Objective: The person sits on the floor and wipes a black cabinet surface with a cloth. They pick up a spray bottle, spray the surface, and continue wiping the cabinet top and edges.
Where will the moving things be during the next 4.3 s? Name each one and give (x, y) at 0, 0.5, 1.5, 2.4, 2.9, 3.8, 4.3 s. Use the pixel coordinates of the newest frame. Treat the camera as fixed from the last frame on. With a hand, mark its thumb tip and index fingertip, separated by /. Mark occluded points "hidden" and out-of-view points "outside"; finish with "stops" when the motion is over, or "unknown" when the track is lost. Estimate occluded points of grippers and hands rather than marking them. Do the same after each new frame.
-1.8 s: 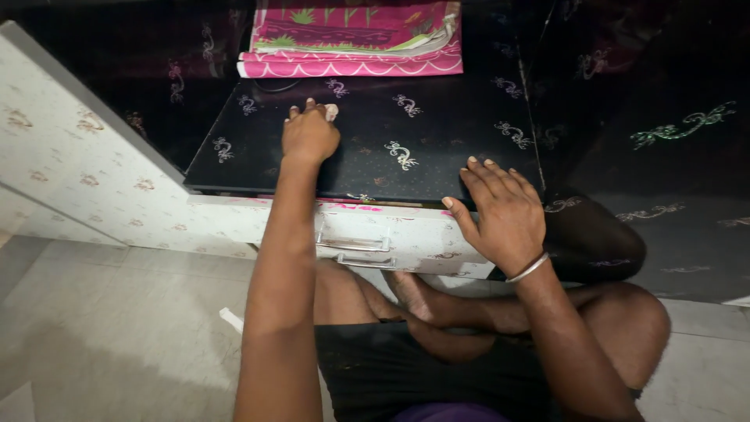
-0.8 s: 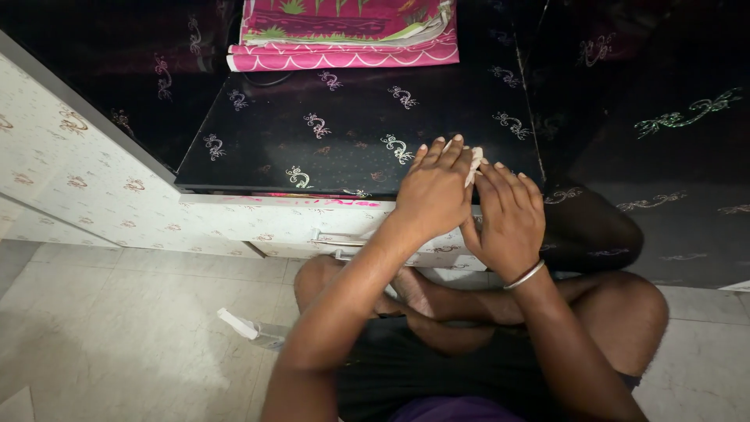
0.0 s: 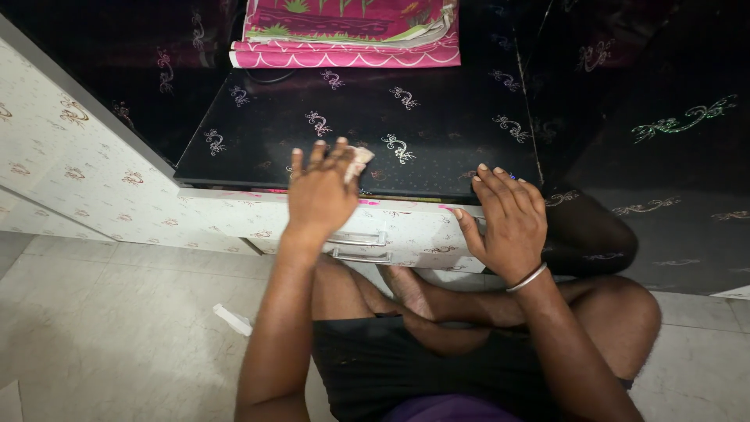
small pale cloth: (357, 161) (290, 147) (457, 155) (492, 173) (499, 165) (453, 145) (504, 165)
left hand: (355, 172)/(350, 150) (294, 161)/(281, 142) (458, 173)/(448, 141) (486, 189)/(488, 158) (489, 180)/(497, 151) (449, 161)/(453, 137) (496, 181)/(507, 154)
right hand: (457, 207)/(477, 180) (461, 208)/(479, 183) (466, 219)/(483, 188) (484, 213)/(500, 180) (481, 217)/(498, 184) (459, 203)/(483, 164) (468, 237)/(495, 195)

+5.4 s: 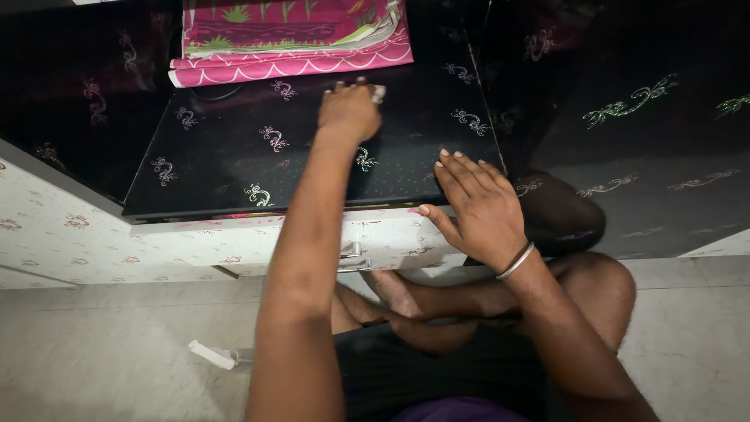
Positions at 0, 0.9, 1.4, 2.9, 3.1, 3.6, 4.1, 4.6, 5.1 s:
small pale cloth: (376, 94) (369, 120) (405, 147) (347, 138) (366, 150) (366, 151) (367, 160) (384, 148) (403, 136)
left hand: (370, 107)/(366, 89) (374, 137)/(365, 107) (404, 167)/(400, 137) (345, 155)/(339, 129) (361, 165)/(357, 139) (365, 163)/(362, 142) (365, 174)/(358, 148) (387, 167)/(378, 138) (405, 152)/(401, 125)
right hand: (420, 209)/(440, 166) (393, 212)/(422, 149) (399, 207)/(419, 145) (390, 208)/(418, 151) (390, 207)/(418, 150) (393, 209)/(420, 153) (390, 216)/(418, 156) (389, 217)/(412, 143) (387, 213)/(416, 143)

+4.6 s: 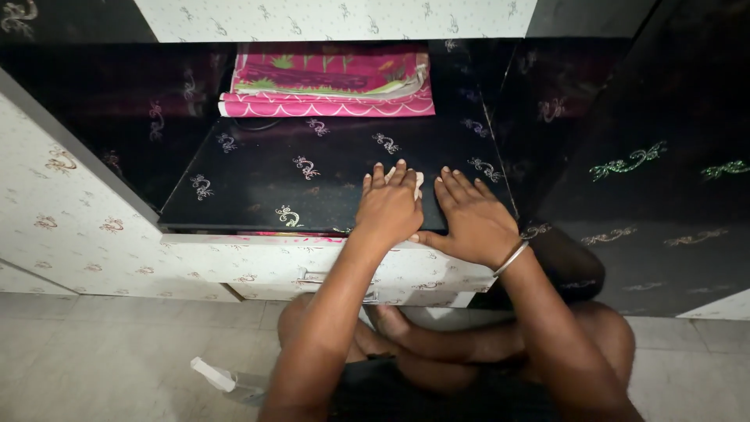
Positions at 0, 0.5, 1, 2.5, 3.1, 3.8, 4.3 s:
small pale cloth: (415, 181) (432, 173) (414, 192) (409, 222) (450, 230) (401, 243) (388, 242)
left hand: (416, 197)/(410, 172) (433, 186)/(430, 163) (403, 203)/(406, 178) (405, 235)/(403, 209) (452, 250)/(452, 218) (398, 258)/(403, 230) (389, 255)/(390, 230)
right hand: (416, 240)/(442, 178) (414, 236)/(445, 179) (417, 226)/(446, 183) (426, 229)/(443, 194) (459, 243)/(458, 212) (454, 254)/(470, 217) (453, 252)/(470, 218)

